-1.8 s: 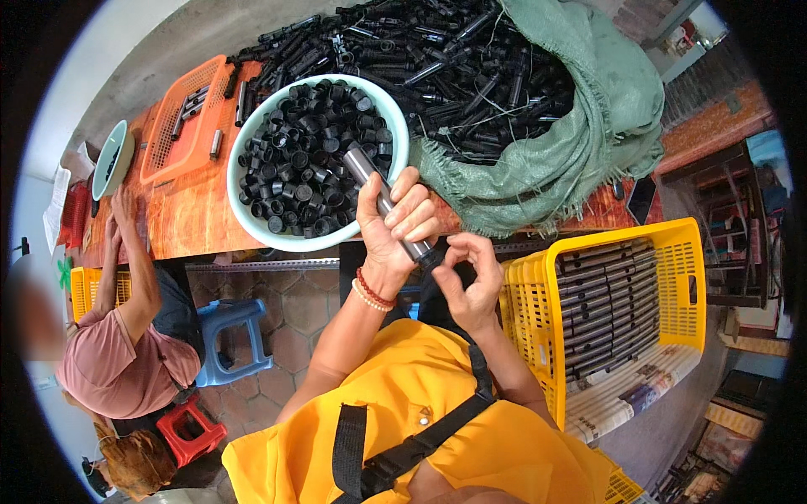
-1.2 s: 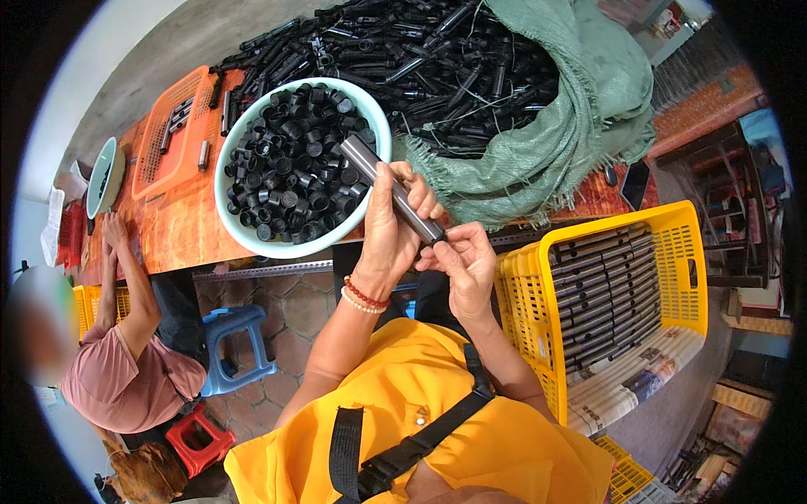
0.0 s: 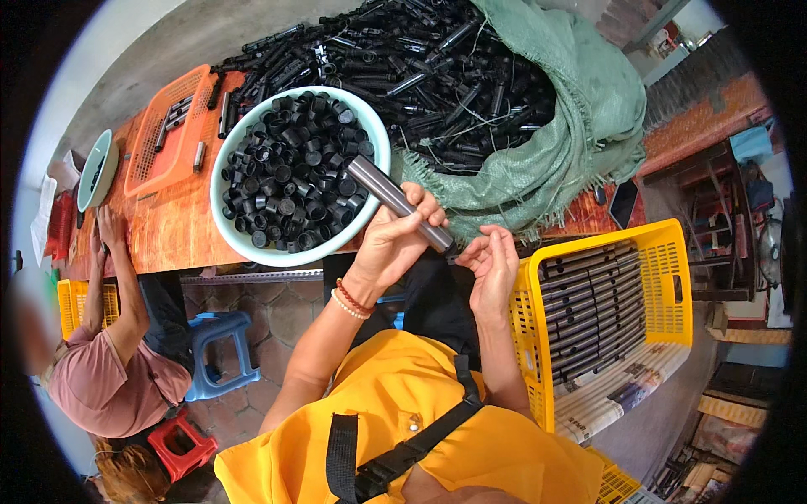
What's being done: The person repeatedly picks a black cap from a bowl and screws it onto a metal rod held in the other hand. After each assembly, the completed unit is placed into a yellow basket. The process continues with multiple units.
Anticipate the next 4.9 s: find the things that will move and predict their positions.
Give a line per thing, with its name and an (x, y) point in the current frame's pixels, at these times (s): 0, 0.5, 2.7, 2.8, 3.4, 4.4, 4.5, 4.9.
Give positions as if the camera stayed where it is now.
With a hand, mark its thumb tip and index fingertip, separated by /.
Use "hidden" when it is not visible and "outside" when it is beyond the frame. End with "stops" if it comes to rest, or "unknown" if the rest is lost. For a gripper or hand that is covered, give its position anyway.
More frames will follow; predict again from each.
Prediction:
grey metal tube with black insert: (400, 204) (376, 201) (415, 212) (417, 211) (415, 206) (414, 209) stops
black plastic cap: hidden hidden (354, 181) (355, 181) (400, 187) (407, 196) stops
left hand: (420, 216)/(413, 202) (374, 203)/(379, 189) (423, 222)/(417, 197) (423, 222)/(418, 197) (422, 219)/(418, 203) stops
right hand: (497, 232)/(484, 229) (475, 226)/(463, 226) (352, 193)/(361, 172) (352, 195)/(360, 173) (414, 196)/(402, 170) (408, 207)/(417, 185) (402, 207)/(417, 186) (399, 201)/(432, 192)

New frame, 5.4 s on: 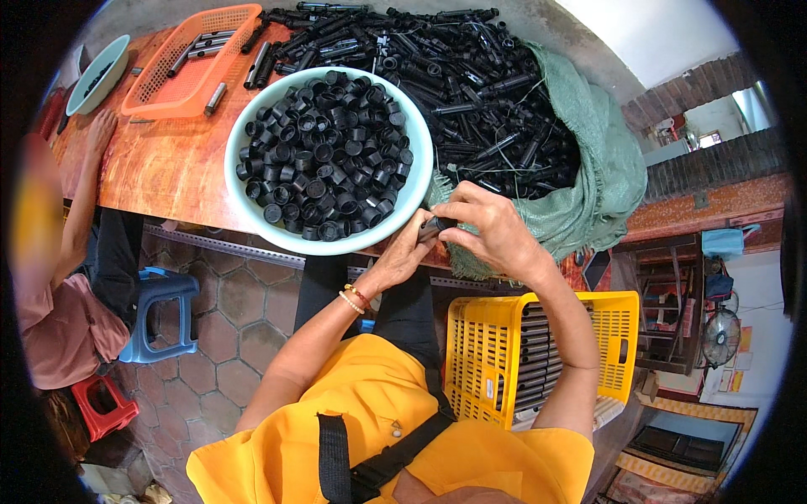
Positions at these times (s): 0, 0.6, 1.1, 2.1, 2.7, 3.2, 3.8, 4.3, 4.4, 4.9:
grey metal tube with black insert: (427, 231) (428, 233) (427, 234) hidden hidden hidden hidden hidden hidden (458, 263)
left hand: (434, 237)/(434, 217) (433, 243)/(434, 223) (432, 244)/(433, 224) (432, 241)/(434, 225) (437, 243)/(436, 225) (464, 255)/(464, 228) (467, 266)/(476, 241) (481, 256)/(483, 237) (482, 256)/(483, 239) (471, 274)/(452, 253)
right hand: (449, 238)/(442, 214) (457, 236)/(442, 212) (454, 239)/(442, 216) (413, 185)/(425, 202) (412, 190)/(420, 201) (426, 222)/(440, 221) (424, 212)/(430, 220) (443, 194)/(453, 221) (445, 196)/(456, 222) (469, 250)/(468, 252)

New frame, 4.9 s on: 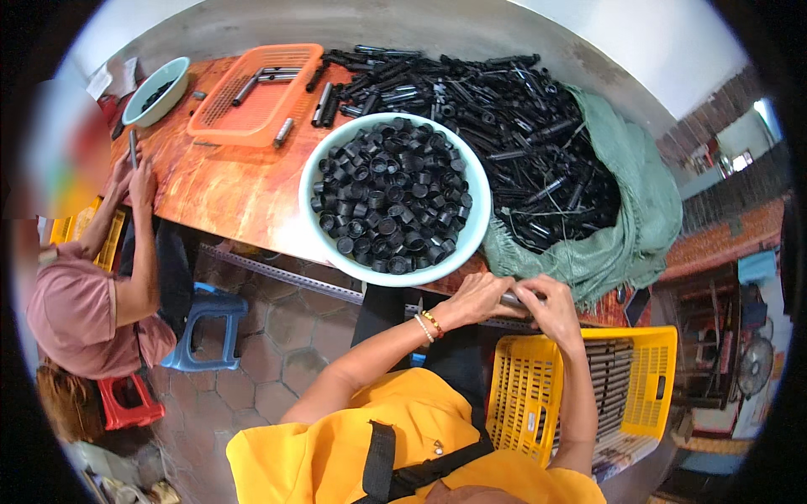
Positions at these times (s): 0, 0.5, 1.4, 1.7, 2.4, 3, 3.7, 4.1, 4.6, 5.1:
grey metal tube with black insert: (512, 300) (381, 143) hidden hidden hidden (261, 102) stops
grey metal tube: hidden hidden hidden (555, 346) (608, 368) (506, 305) (405, 273) (471, 290) (477, 299) (479, 296)
long black plastic insert: hidden hidden hidden hidden hidden hidden (550, 176) (513, 313) (508, 308) (544, 311)
left hand: (521, 312)/(504, 292) (365, 179)/(362, 174) (223, 126)/(226, 117) (255, 167)/(259, 158) (429, 253)/(436, 249) (502, 324)/(501, 297) (436, 296)/(427, 286) (486, 330)/(485, 294) (491, 338)/(489, 319) (479, 274)/(496, 293)
right hand: (522, 288)/(520, 290) (598, 315)/(580, 303) (575, 380)/(571, 384) (549, 356)/(559, 347) (627, 373)/(623, 366) (531, 285)/(514, 286) (544, 183)/(552, 170) (518, 325)/(521, 312) (521, 316)/(502, 291) (541, 302)/(535, 297)

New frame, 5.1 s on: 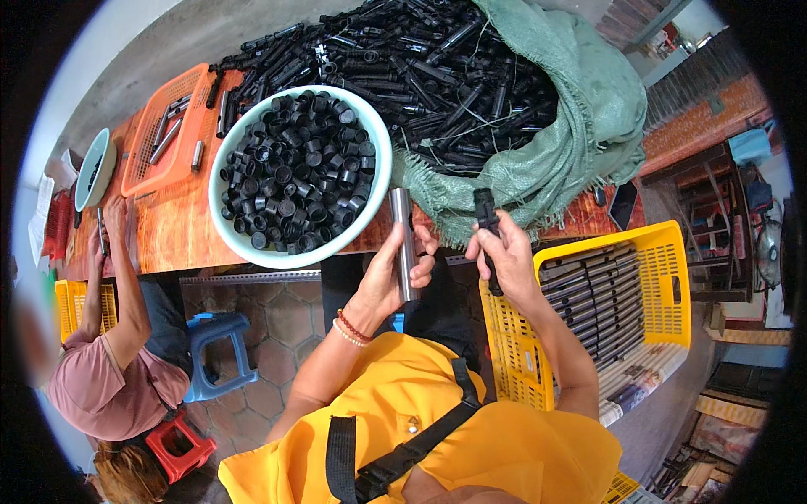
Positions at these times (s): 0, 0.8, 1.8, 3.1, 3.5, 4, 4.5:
grey metal tube: (403, 244) (417, 218) (424, 216) (424, 221) (423, 231) (414, 216) (397, 228)
long black plastic insert: (488, 239) (483, 276) (464, 299) (458, 298) (457, 288) (460, 283) (453, 279)
left hand: (395, 222)/(423, 235) (394, 194)/(429, 203) (408, 192)/(436, 209) (403, 196)/(435, 218) (398, 207)/(432, 228) (388, 189)/(424, 210) (403, 193)/(399, 228)
right hand: (480, 231)/(473, 226) (491, 265)/(460, 264) (465, 277)/(448, 286) (447, 290)/(440, 293) (439, 288)/(452, 286) (452, 295)/(465, 284) (447, 293)/(467, 286)

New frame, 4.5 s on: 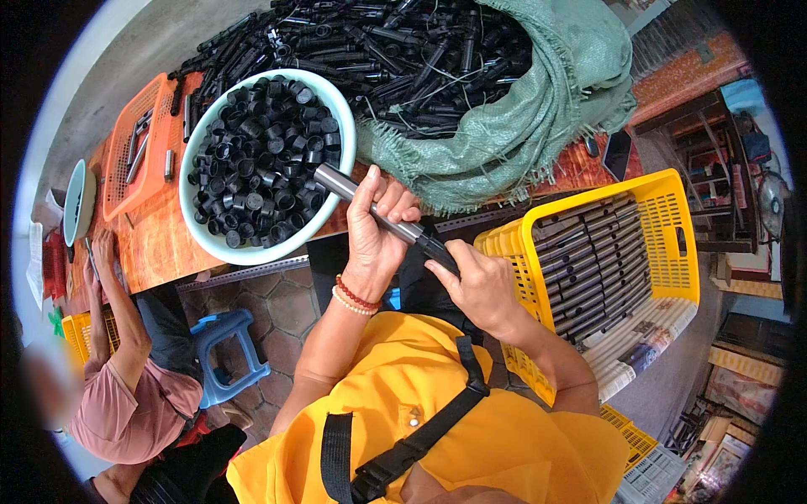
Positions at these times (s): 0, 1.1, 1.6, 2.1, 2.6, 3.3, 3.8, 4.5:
grey metal tube: (368, 204) (369, 211) (348, 182) (350, 174) (374, 180) (415, 200) (412, 202) (405, 213)
long black plastic insert: (438, 251) (432, 249) (416, 217) (398, 180) (427, 205) (467, 242) (461, 237) (454, 249)
left hand: (370, 166)/(371, 203) (374, 175)/(375, 206) (399, 160)/(386, 178) (395, 148)/(384, 168) (401, 170)/(392, 184) (412, 164)/(414, 196) (413, 168)/(414, 197) (413, 183)/(409, 211)
right hand: (433, 266)/(453, 257) (433, 259)/(450, 252) (471, 210)/(478, 181) (478, 214)/(482, 197) (477, 213)/(478, 200) (456, 260)/(474, 243) (451, 251)/(471, 241) (441, 261)/(460, 245)

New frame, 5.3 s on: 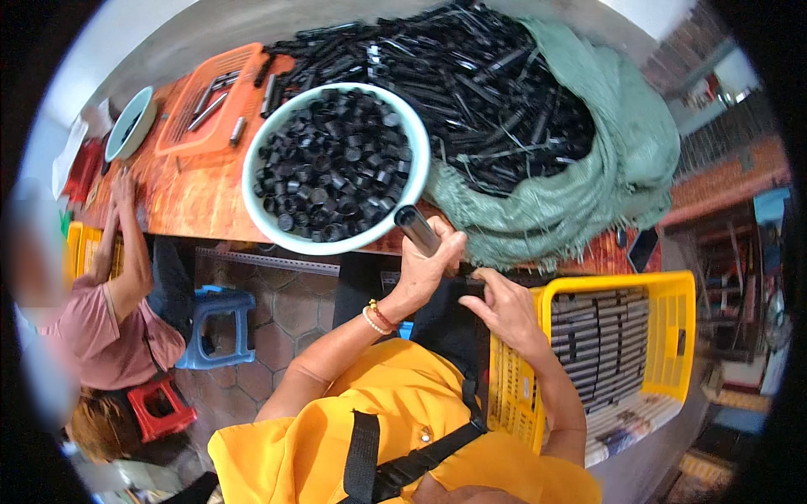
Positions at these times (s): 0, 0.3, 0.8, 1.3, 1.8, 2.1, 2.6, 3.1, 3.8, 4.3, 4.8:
grey metal tube: (421, 233) (439, 230) (447, 231) (443, 230) (430, 233) (429, 234) (432, 233) (432, 232) (430, 238) hidden hidden
black plastic cap: hidden hidden (329, 165) (365, 146) (432, 218) (432, 219) (431, 221) (431, 220) hidden hidden hidden
left hand: (460, 236)/(447, 247) (438, 248)/(437, 225) (445, 246)/(441, 222) (445, 240)/(437, 221) (441, 240)/(435, 224) (441, 238)/(434, 224) (441, 239)/(436, 221) (444, 236)/(437, 219) (443, 242)/(437, 224) (438, 247)/(439, 229) (438, 257)/(441, 238)
right hand: (466, 299)/(479, 276) (446, 196)/(452, 188) (331, 177)/(325, 159) (361, 151)/(353, 143) (438, 229)/(443, 217) (437, 235)/(441, 213) (439, 234)/(426, 208) (445, 234)/(432, 214) (416, 221)/(427, 201) (393, 201)/(417, 211) (396, 209)/(418, 218)

